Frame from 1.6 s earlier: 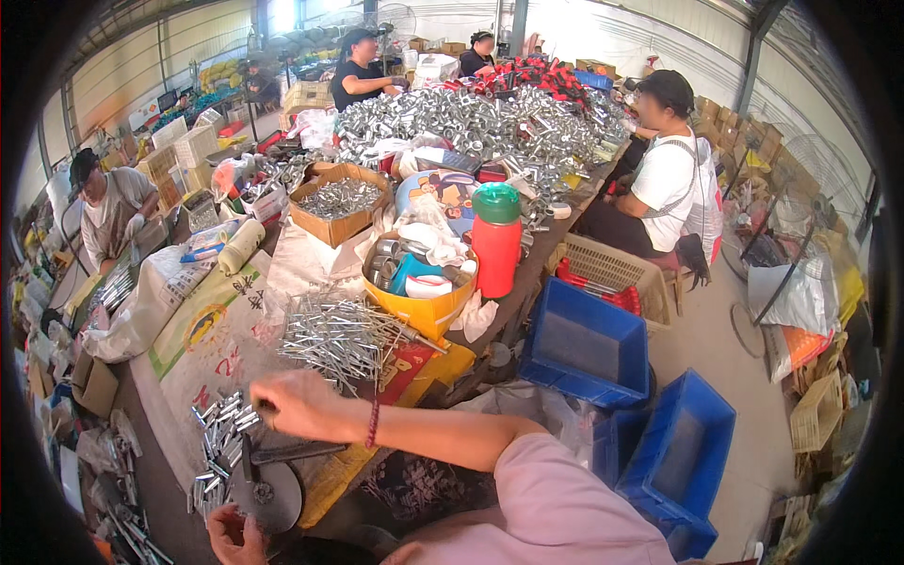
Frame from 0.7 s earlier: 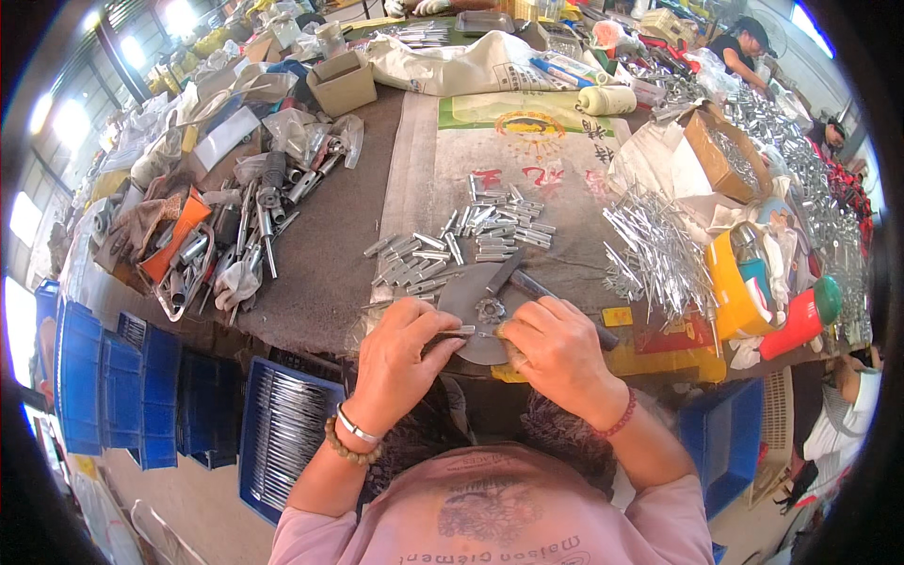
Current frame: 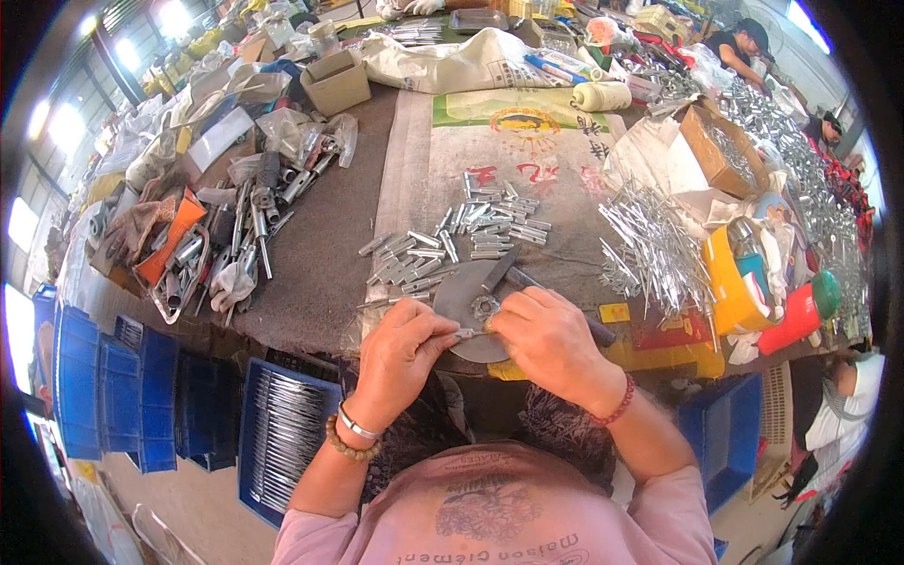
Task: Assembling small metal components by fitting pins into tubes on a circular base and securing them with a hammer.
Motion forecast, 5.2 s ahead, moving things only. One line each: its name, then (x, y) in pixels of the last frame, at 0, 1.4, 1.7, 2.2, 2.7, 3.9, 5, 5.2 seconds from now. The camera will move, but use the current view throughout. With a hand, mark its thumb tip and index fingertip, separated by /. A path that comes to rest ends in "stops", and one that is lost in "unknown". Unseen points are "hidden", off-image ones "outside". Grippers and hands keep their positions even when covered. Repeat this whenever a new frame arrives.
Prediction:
dark-handled hammer: (537, 287) (537, 287) (537, 287) (537, 287) (537, 287) (502, 336) (535, 304) (535, 304)
short silver tube: (460, 333) (448, 334) (453, 334) (463, 334) hidden (463, 333) (469, 348) (451, 353)
thin silver rod: (482, 333) (471, 332) hidden hidden hidden (517, 325) (483, 389) (466, 395)
left hand: (451, 341)/(449, 327) (437, 343)/(438, 333) (436, 342)/(439, 332) (450, 340)/(450, 331) (441, 343)/(443, 325) (451, 343)/(450, 330) (453, 372)/(425, 325) (452, 377)/(420, 331)
right hand: (507, 340)/(497, 328) (494, 319)/(487, 307) (444, 344)/(422, 313) (482, 327)/(455, 291) (454, 348)/(427, 318) (542, 364)/(504, 338) (486, 417)/(482, 400) (474, 426)/(465, 406)

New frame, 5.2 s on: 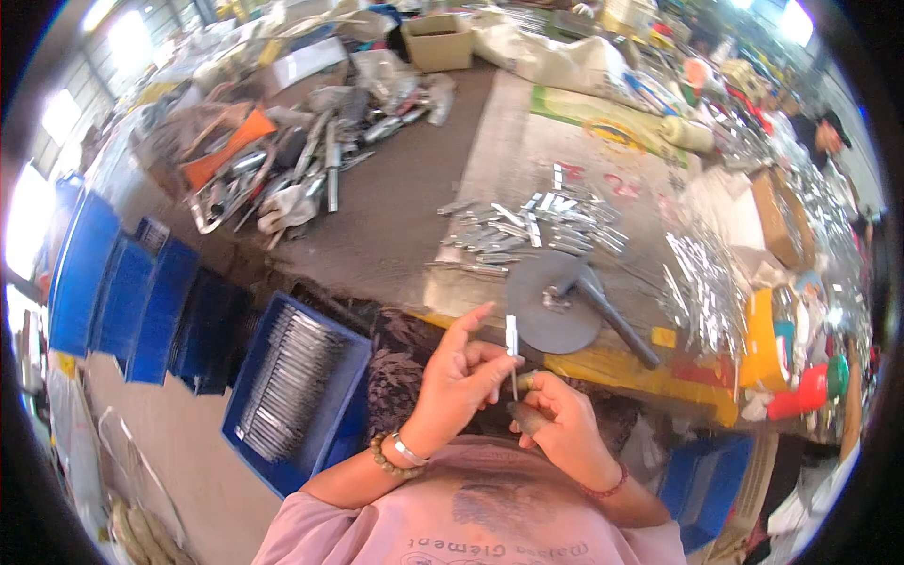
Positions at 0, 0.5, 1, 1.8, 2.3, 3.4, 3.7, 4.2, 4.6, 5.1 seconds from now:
short silver tube: (511, 336) (318, 344) (279, 345) hidden hidden hidden hidden hidden hidden hidden
thin silver rod: (514, 381) (332, 361) (299, 359) hidden hidden hidden hidden hidden hidden hidden
small flat dark metal piece: (527, 417) (587, 370) (582, 368) (569, 400) hidden hidden hidden hidden hidden hidden
left hand: (508, 359)/(485, 306) (328, 355)/(312, 342) (288, 345)/(274, 345) (478, 279)/(484, 262) (515, 313)/(515, 302) (523, 325)/(527, 308) (519, 324)/(523, 310) stops
right hand: (512, 414)/(508, 393) (572, 351)/(575, 331) (567, 352)/(570, 333) (563, 396)/(567, 373) (678, 309)/(681, 303) (576, 353)/(580, 337) (585, 349)/(585, 347) (584, 347)/(582, 339) (623, 329)/(621, 317) (661, 311)/(663, 310)

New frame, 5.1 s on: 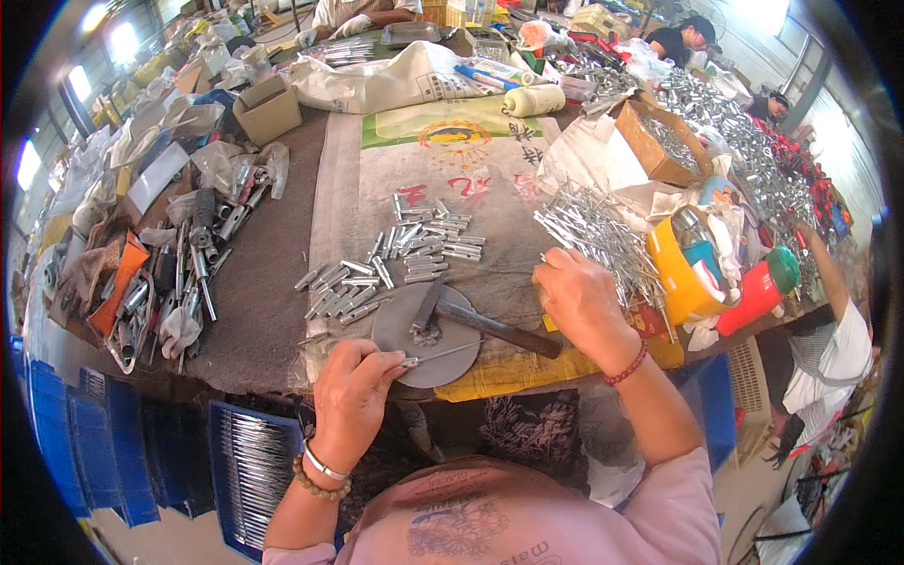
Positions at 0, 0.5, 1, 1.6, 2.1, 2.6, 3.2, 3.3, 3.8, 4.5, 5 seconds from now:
dark-handled hammer: (484, 323) (484, 323) (484, 323) (484, 323) (478, 331) (459, 358) (462, 329) (451, 323) (471, 333) stops
short silver tube: (407, 363) (412, 361) (413, 359) (413, 360) (414, 360) (411, 358) (414, 361) (413, 365) (423, 363) (333, 380) (242, 465)
thin silver rod: (448, 352) (449, 351) (443, 349) (450, 354) (455, 359) (458, 338) (447, 351) (445, 358) (447, 399) (367, 427) (266, 471)
small flat dark metal piece: hidden hidden hidden hidden hidden hidden hidden hidden (473, 427) (491, 406) (496, 379)
left hand: (398, 372)/(396, 357) (402, 372)/(399, 358) (401, 370)/(402, 356) (402, 370)/(397, 359) (401, 370)/(400, 355) (398, 370)/(400, 352) (403, 370)/(401, 356) (403, 372)/(401, 357) (406, 398)/(398, 365) (343, 404)/(314, 377) (254, 462)/(239, 461)
right hand: (547, 290)/(547, 289) (549, 288)/(532, 272) (427, 355)/(410, 323) (421, 367)/(391, 341) (501, 351)/(473, 316) (502, 383)/(470, 364) (489, 352)/(459, 321) (485, 349)/(459, 323) (461, 423)/(461, 399) (469, 400)/(463, 374) (470, 372)/(472, 347)

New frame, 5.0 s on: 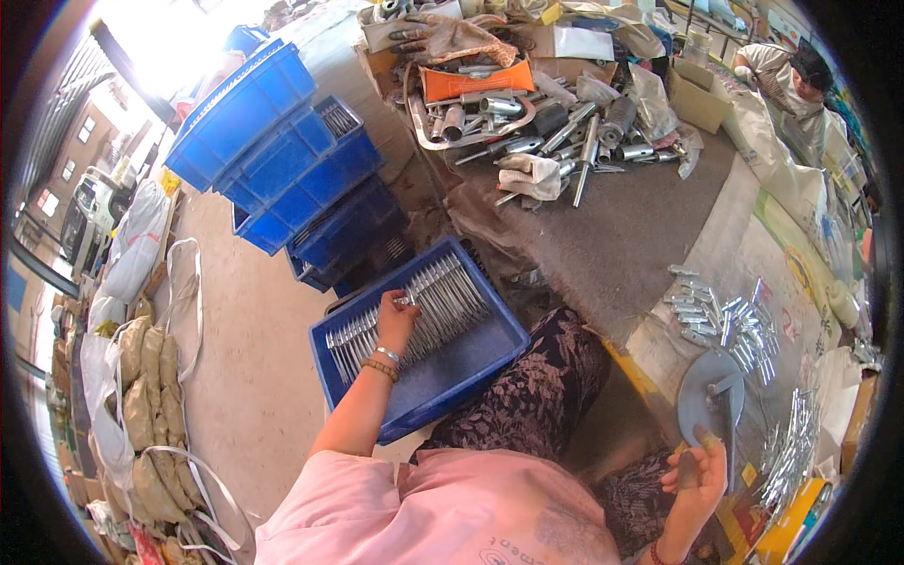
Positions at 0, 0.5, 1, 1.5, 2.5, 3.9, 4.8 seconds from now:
short silver tube: hidden hidden (686, 333) (688, 326) (681, 403) stops
small flat dark metal piece: (688, 470) (673, 472) (659, 467) (749, 483) hidden hidden hidden
left hand: (419, 307)/(406, 293) (424, 269)/(413, 260) (672, 338)/(688, 329) (677, 333)/(687, 323) (668, 402)/(681, 392) (666, 404)/(681, 397) (667, 410)/(680, 401)
right hand: (688, 449)/(697, 433) (673, 457)/(674, 448) (651, 460)/(664, 441) (755, 479)/(775, 470) (696, 453)/(702, 448) (760, 433)/(764, 431) (684, 431)/(695, 414)

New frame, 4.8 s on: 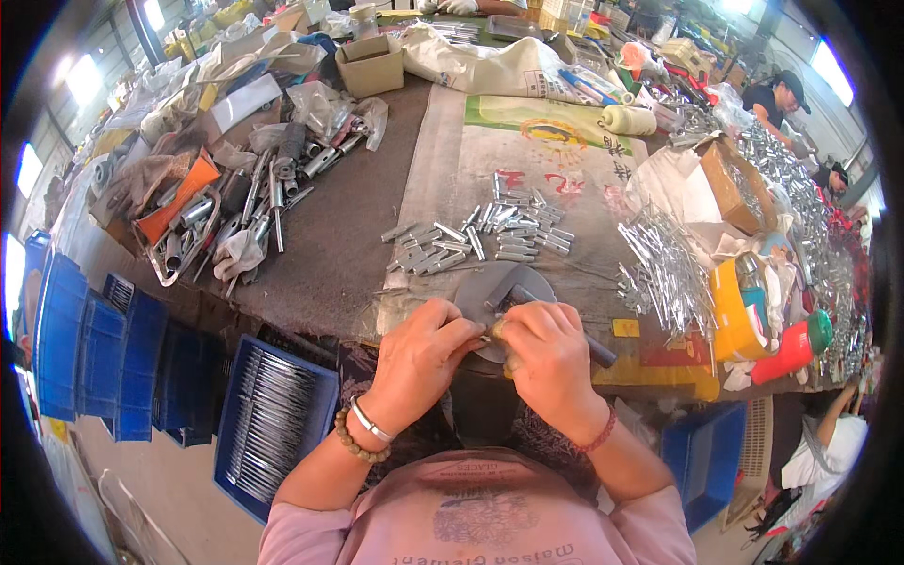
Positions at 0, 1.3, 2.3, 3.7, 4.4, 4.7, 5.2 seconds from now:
dark-handled hammer: (534, 299) (560, 333) (559, 302) (559, 302) (559, 302) (559, 302) (574, 307)
short silver tube: (480, 338) (483, 331) (481, 338) (261, 406) hidden hidden hidden
thin silver rod: hidden (512, 331) (511, 351) (283, 413) hidden hidden hidden
small flat dark metal piece: hidden hidden (540, 375) (565, 350) (557, 360) (540, 374) (610, 373)
left hand: (473, 345)/(475, 330) (467, 340)/(471, 326) (466, 346)/(474, 327) (274, 406)/(260, 403) (226, 373)/(226, 373) (359, 297)/(358, 285) (433, 269)/(432, 256)
right hand: (507, 347)/(500, 329) (579, 370)/(563, 334) (540, 375)/(536, 355) (550, 333)/(550, 307) (546, 348)/(543, 325) (525, 362)/(519, 343) (595, 365)/(602, 345)

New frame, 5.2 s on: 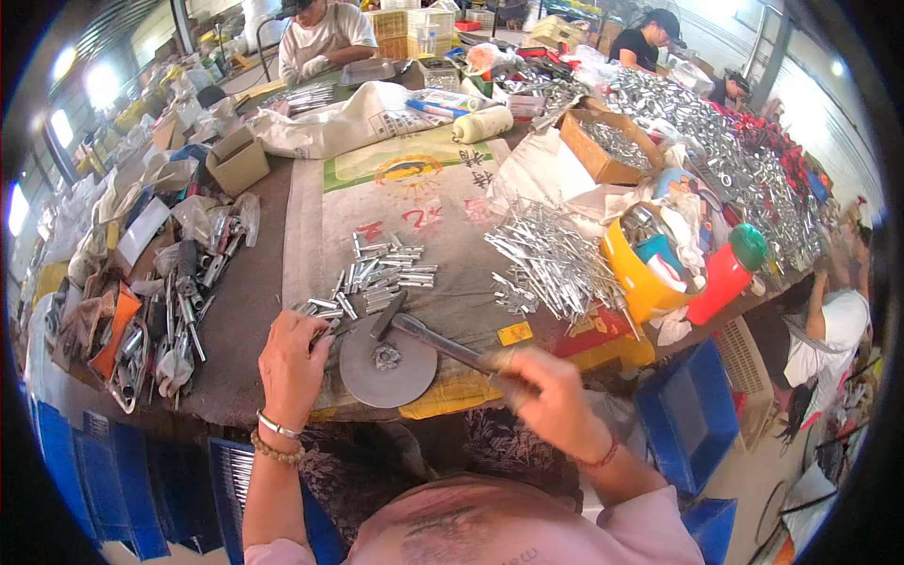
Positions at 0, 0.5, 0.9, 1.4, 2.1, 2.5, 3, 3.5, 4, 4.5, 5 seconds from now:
dark-handled hammer: (441, 343) (430, 340) (430, 340) (430, 340) (430, 340) (430, 340) (430, 340) (430, 340) (430, 340) (430, 340) (408, 371)
short silver tube: (323, 331) (363, 371) (377, 385) (381, 389) (382, 386) (376, 387) (380, 387) stops
left hand: (328, 341)/(322, 331) (355, 384)/(349, 374) (376, 394)/(369, 382) (378, 398)/(372, 385) (374, 397)/(369, 385) (368, 398)/(366, 385) (373, 396)/(369, 383) stops
right hand: (497, 384)/(494, 364) (543, 286)/(544, 281) (543, 299)/(539, 289) (449, 383)/(432, 378) (429, 388)/(421, 385) (462, 351)/(450, 341) (517, 306)/(514, 303) (428, 357)/(406, 341) (399, 379)/(371, 343) (411, 378)/(385, 356) (471, 390)/(431, 364)

